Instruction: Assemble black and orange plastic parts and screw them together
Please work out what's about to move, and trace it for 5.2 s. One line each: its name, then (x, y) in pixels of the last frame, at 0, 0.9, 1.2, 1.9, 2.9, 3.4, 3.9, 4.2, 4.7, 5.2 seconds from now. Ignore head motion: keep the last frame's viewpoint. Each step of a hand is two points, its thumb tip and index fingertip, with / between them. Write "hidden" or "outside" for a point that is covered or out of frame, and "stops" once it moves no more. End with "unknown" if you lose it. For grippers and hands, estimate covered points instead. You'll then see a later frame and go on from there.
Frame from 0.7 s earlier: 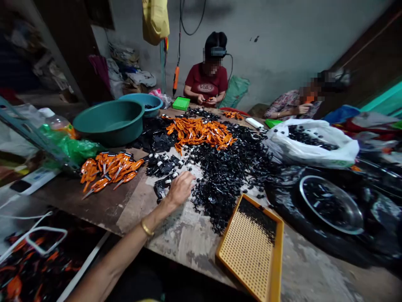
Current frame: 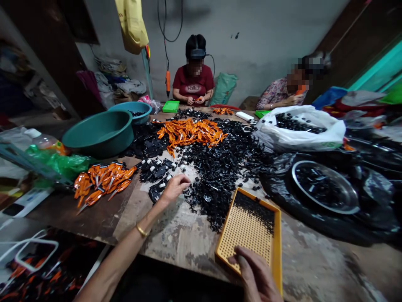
black plastic toy car chassis: hidden (189, 239) (193, 244) (192, 243) (191, 243) (192, 243) (211, 240) (204, 227) (189, 228) (175, 240)
metal axle with black wheels: (187, 184) (186, 234) (188, 238) (187, 238) (187, 237) (188, 238) (208, 236) (201, 227) (195, 231) (179, 237)
metal axle with black wheels: hidden hidden hidden hidden hidden hidden (188, 189) (185, 213) (179, 224) (170, 245)
left hand: (188, 185)/(190, 184) (177, 238)/(179, 230) (184, 185)/(187, 181) (197, 170)/(200, 170) (188, 167)/(190, 171) unknown

